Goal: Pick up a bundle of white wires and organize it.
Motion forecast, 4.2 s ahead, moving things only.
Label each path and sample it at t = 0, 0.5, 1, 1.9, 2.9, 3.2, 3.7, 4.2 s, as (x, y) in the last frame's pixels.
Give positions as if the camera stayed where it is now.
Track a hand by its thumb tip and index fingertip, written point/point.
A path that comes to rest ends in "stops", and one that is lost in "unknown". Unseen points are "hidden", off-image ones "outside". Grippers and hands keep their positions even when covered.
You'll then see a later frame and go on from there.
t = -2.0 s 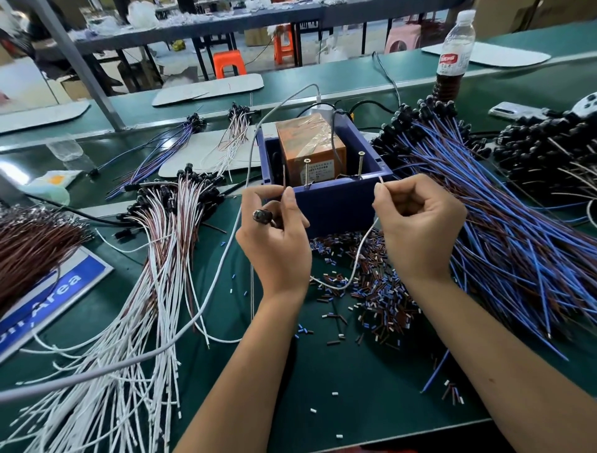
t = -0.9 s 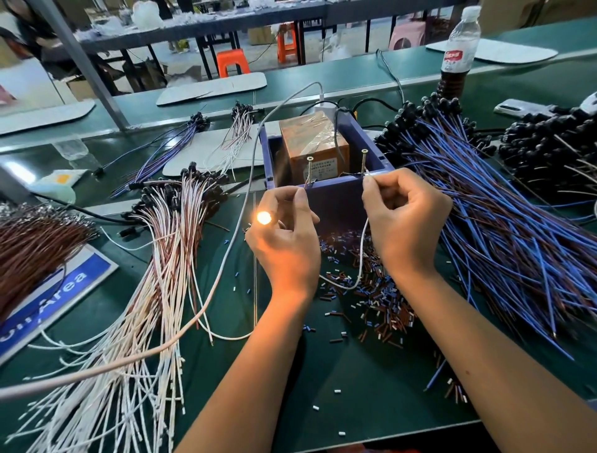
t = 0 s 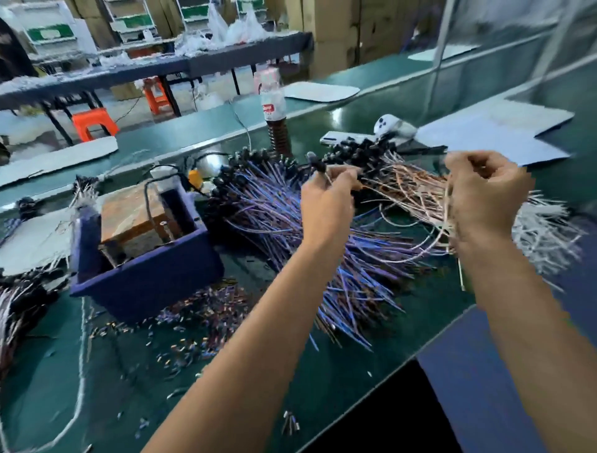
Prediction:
small bulb with white and brown wires: (410, 259) (477, 142) (428, 150) hidden hidden hidden hidden hidden
small bulb with white and brown wires: hidden hidden hidden hidden hidden hidden outside (27, 349)
left hand: (347, 177)/(356, 182) (443, 103)/(471, 122) (406, 143)/(408, 150) (281, 210)/(278, 215) outside outside outside/(9, 323) outside
right hand: (454, 153)/(452, 161) (462, 153)/(462, 160) (433, 172)/(464, 165) (276, 225)/(278, 215) outside outside/(1, 373) outside outside

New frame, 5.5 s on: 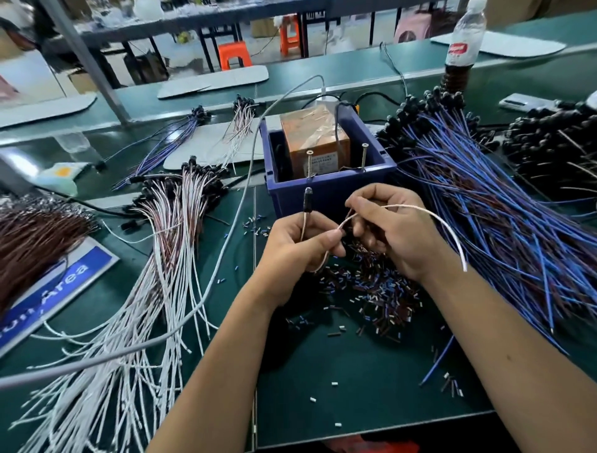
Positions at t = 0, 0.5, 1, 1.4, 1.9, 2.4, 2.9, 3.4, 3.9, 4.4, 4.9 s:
small bulb with white and brown wires: (349, 219) (340, 220) (344, 195) (320, 180) (294, 169) (326, 175) (328, 217) (321, 258) (323, 228) (330, 224) (331, 223)
left hand: (338, 234)/(340, 235) (331, 225)/(339, 234) (322, 220)/(325, 231) (308, 207)/(327, 210) (263, 191)/(269, 181) (310, 195)/(324, 201) (332, 212)/(348, 221) (313, 203)/(334, 216) (294, 189)/(314, 189) (289, 178)/(296, 184) (296, 190)/(303, 186)
right hand: (354, 201)/(349, 206) (342, 207)/(343, 217) (416, 135)/(414, 153) (391, 163)/(401, 170) (348, 187)/(332, 177) (384, 178)/(346, 203) (333, 228)/(340, 268) (343, 216)/(336, 212) (352, 203)/(347, 214) (378, 192)/(373, 214) (372, 198)/(367, 219)

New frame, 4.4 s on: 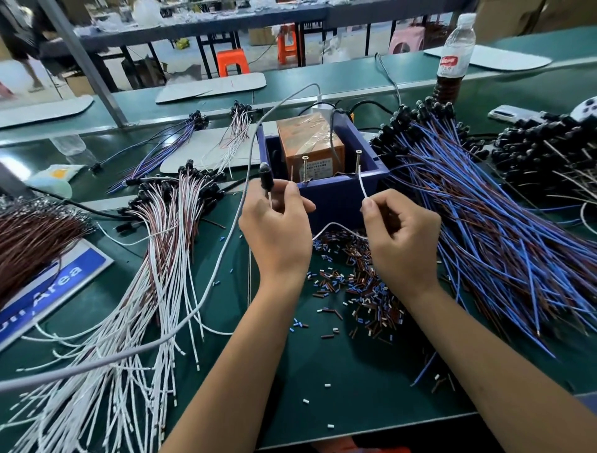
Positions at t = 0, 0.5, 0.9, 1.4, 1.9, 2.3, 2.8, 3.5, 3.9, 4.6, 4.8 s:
small bulb with white and brown wires: (325, 228) (325, 227) (337, 209) outside outside outside outside hidden hidden hidden hidden
left hand: (285, 183)/(291, 189) (291, 194)/(298, 190) (294, 172)/(302, 167) (574, 128)/(585, 123) outside outside outside (377, 225)/(372, 224) (186, 233)/(195, 236) (181, 187)/(178, 181) (179, 188)/(179, 182)
right hand: (371, 198)/(366, 219) (365, 203)/(361, 223) (389, 193)/(379, 212) outside outside outside outside (361, 220)/(372, 222) (180, 249)/(198, 260) (176, 243)/(207, 262) (178, 243)/(203, 262)

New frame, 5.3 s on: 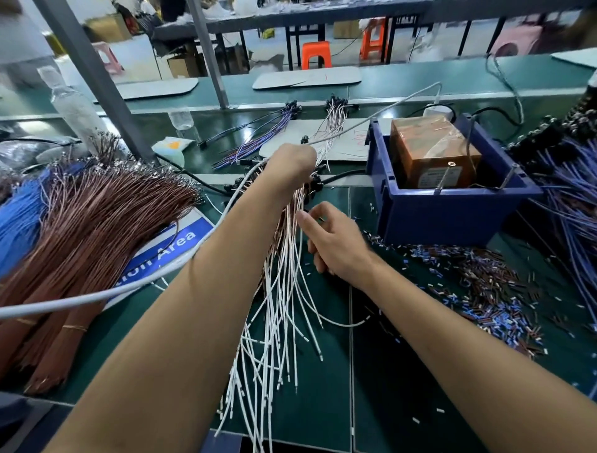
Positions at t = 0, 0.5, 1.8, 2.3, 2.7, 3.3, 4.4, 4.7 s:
small bulb with white and brown wires: (297, 210) (336, 230) (490, 239) (485, 244) (490, 238) (453, 347) (437, 365) (445, 374)
left hand: (302, 163)/(309, 169) (331, 169)/(326, 155) (466, 253)/(457, 245) (461, 255)/(463, 261) (457, 252)/(460, 260) (460, 233)/(474, 242) (473, 248)/(492, 262) (480, 248)/(491, 264)
right hand: (298, 212)/(306, 226) (383, 199)/(355, 200) (483, 232)/(476, 236) (497, 229)/(493, 231) (541, 212)/(521, 211) (501, 230)/(506, 286) (515, 222)/(517, 229) (557, 209)/(555, 221)

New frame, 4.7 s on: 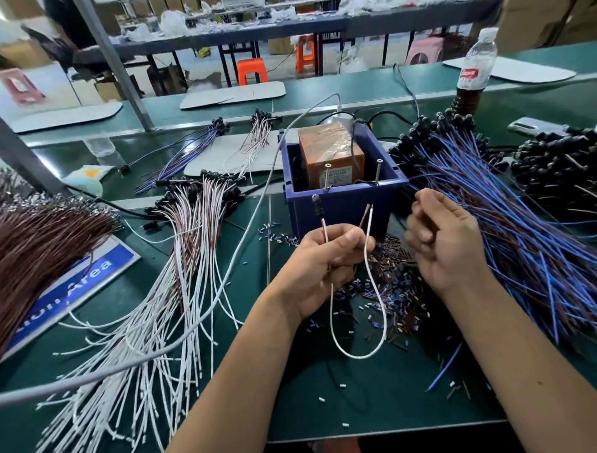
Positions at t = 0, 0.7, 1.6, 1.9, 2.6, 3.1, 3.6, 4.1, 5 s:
small bulb with white and brown wires: (341, 349) (343, 297) (343, 297) (344, 297) (414, 259) outside outside outside hidden
left hand: (361, 234)/(366, 246) (319, 205)/(317, 205) (316, 202)/(317, 203) (315, 201)/(316, 203) (450, 128)/(456, 136) outside outside outside (498, 184)/(505, 193)
right hand: (419, 192)/(417, 202) (393, 203)/(377, 227) (382, 211)/(371, 236) (384, 211)/(373, 234) (395, 228)/(400, 242) outside outside outside (461, 217)/(468, 226)

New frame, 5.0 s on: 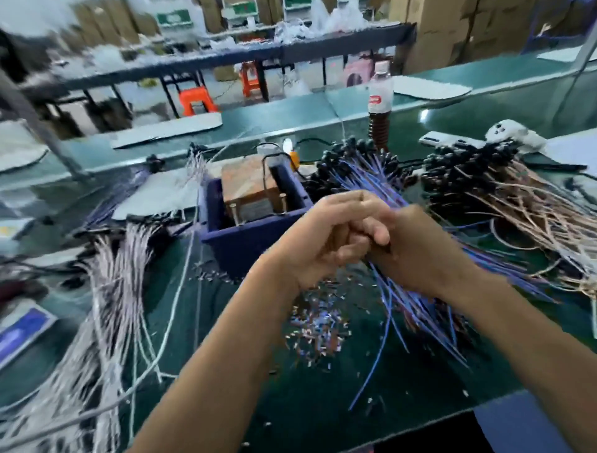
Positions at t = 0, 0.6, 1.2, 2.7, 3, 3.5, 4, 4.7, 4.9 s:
small bulb with white and brown wires: hidden hidden hidden (227, 202) (224, 202) (245, 247) (256, 281) (284, 266) (282, 258)
left hand: (375, 211)/(382, 218) (146, 246)/(153, 240) (152, 236)/(151, 230) (147, 218)/(176, 230) (166, 155)/(198, 153) (227, 221)/(223, 222) (184, 236)/(205, 242) (273, 270)/(268, 270) (264, 263)/(261, 264)
right hand: (362, 239)/(371, 246) (167, 282)/(167, 286) (180, 280)/(178, 281) (280, 81)/(248, 141) (229, 189)/(263, 216) (249, 244)/(257, 254) (274, 263)/(272, 266) (284, 259)/(284, 259) (293, 257)/(291, 256)

